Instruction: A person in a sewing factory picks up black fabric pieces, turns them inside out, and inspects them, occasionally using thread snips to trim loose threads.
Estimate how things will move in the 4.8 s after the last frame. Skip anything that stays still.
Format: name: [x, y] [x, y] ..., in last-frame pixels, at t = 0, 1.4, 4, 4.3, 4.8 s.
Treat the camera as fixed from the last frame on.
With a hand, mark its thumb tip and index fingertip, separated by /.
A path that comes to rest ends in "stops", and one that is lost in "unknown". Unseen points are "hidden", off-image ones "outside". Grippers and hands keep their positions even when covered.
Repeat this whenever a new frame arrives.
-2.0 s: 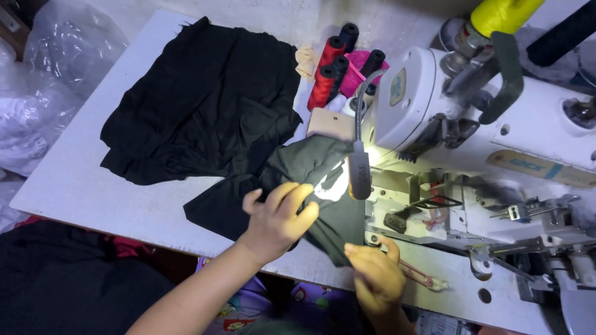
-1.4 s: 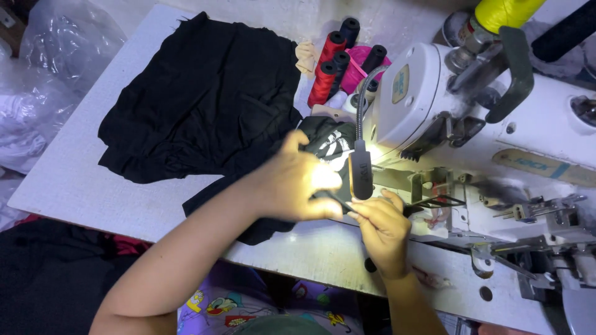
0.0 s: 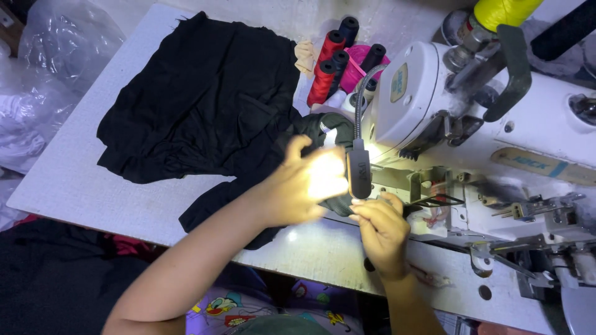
black garment with white print: [270, 177] [288, 204] [286, 201] [279, 177] [268, 193]
pink-handled thread snips: [424, 275] [424, 275] [424, 275] [406, 272] [371, 226]
left hand: [314, 192]/[334, 185] [335, 208]/[338, 197] [340, 144]/[334, 146] [297, 113]/[305, 111] [284, 194]/[284, 198]
right hand: [354, 211]/[352, 214] [355, 230]/[350, 227] [528, 330]/[524, 328] [398, 273]/[402, 257] [363, 223]/[372, 203]

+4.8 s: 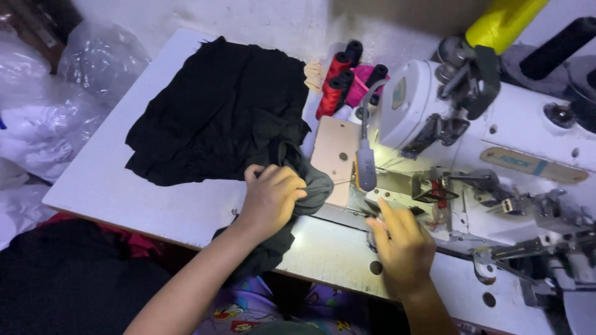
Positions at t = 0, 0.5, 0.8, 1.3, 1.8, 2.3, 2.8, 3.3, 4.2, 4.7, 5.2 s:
black garment with white print: [284, 191] [255, 185] [251, 180] [262, 183] [265, 189] [292, 220] [271, 221] [286, 229] [286, 232] [313, 220] [311, 219]
pink-handled thread snips: [380, 214] [350, 243] [390, 256] [404, 265] stops
left hand: [300, 190]/[300, 193] [221, 100]/[210, 72] [230, 222]/[212, 218] [296, 205]/[306, 195] [273, 226]/[277, 222] [243, 193]/[249, 201] [298, 214]/[299, 224] [282, 228]/[313, 223] [282, 194]/[292, 199] [353, 153]/[357, 155] [360, 149]/[356, 156]
right hand: [371, 218]/[380, 200] [342, 244]/[349, 228] [388, 254]/[394, 243] [311, 234]/[315, 216] [338, 222]/[336, 234] [403, 233]/[399, 241] [321, 244]/[320, 239] [400, 238]/[393, 244] [331, 279]/[335, 292] [349, 252]/[344, 240] [346, 251]/[343, 239]

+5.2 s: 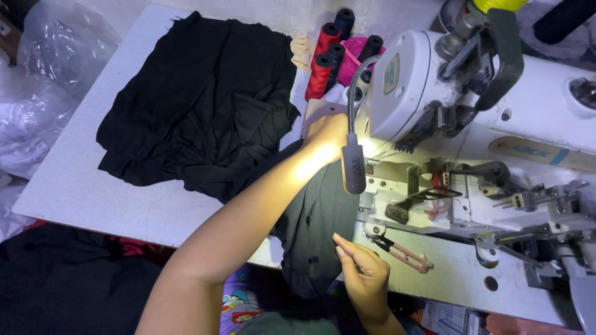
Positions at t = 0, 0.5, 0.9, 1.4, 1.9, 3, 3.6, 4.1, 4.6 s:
black garment with white print: [303, 214] [306, 211] [303, 207] [296, 188] [248, 202] [287, 229] [283, 201] [277, 177] [276, 184]
left hand: [353, 137]/[349, 145] [347, 139]/[351, 144] [349, 119]/[357, 114] [302, 253]/[304, 238] [162, 158]/[183, 146] [296, 208]/[290, 178] [273, 153]/[281, 139] [305, 253]/[303, 252] [275, 186]/[284, 177]
right hand: [340, 250]/[336, 237] [340, 254]/[336, 240] [346, 235]/[342, 222] [371, 219]/[361, 198] [358, 198]/[352, 175] [311, 327]/[306, 330] [339, 270]/[326, 265] [355, 224]/[338, 224] [341, 194]/[336, 195]

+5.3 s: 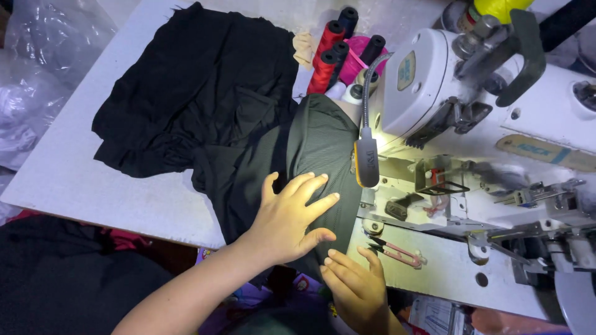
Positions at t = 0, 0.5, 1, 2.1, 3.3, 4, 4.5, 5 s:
black garment with white print: [275, 172] [274, 170] [273, 182] [290, 196] [291, 199] [261, 190] [279, 222] [277, 201]
left hand: [337, 237]/[336, 197] [336, 244]/[330, 219] [243, 153]/[249, 139] [240, 227]/[269, 234] [340, 145]/[350, 131] [186, 131]/[171, 103] [298, 238]/[306, 209] [324, 208]/[346, 190]
right hand: [331, 276]/[323, 274] [350, 225]/[339, 219] [355, 188]/[349, 184] [352, 218]/[344, 229] [356, 227]/[341, 227] [350, 194]/[345, 188] [315, 313]/[300, 296] [303, 309]/[305, 320]

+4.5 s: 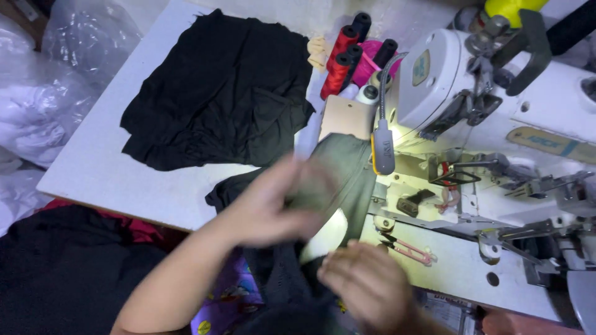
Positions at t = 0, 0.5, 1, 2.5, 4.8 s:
black garment with white print: [303, 205] [296, 191] [295, 175] [304, 179] [309, 160]
left hand: [322, 217]/[328, 191] [341, 198]/[362, 181] [349, 164]/[359, 146] [350, 174]/[351, 152] [336, 103]/[331, 97]
right hand: [335, 289]/[320, 276] [319, 294]/[321, 304] [349, 249]/[339, 247] [350, 258]/[340, 257] [532, 278]/[524, 264]

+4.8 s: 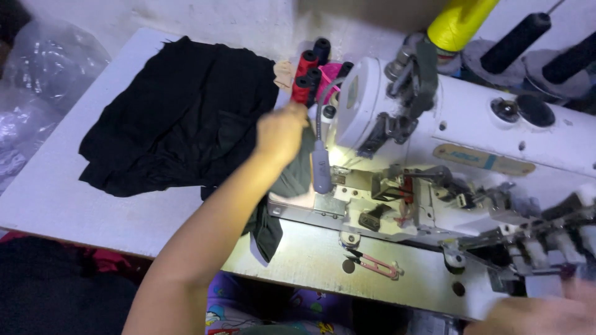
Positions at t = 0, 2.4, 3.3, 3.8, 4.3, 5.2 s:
black garment with white print: [282, 181] outside [14, 321] stops
black garment with small label: [179, 116] [179, 116] [211, 166] [233, 214] [238, 225] [227, 232]
left hand: [305, 125]/[300, 119] outside [149, 191]/[147, 175] [160, 190]/[178, 179] [205, 261]/[195, 272] [210, 177]/[216, 173]
right hand: [496, 290]/[489, 276] outside [212, 167]/[204, 174] [227, 303]/[225, 288] [243, 216]/[235, 205] [263, 254]/[257, 249]

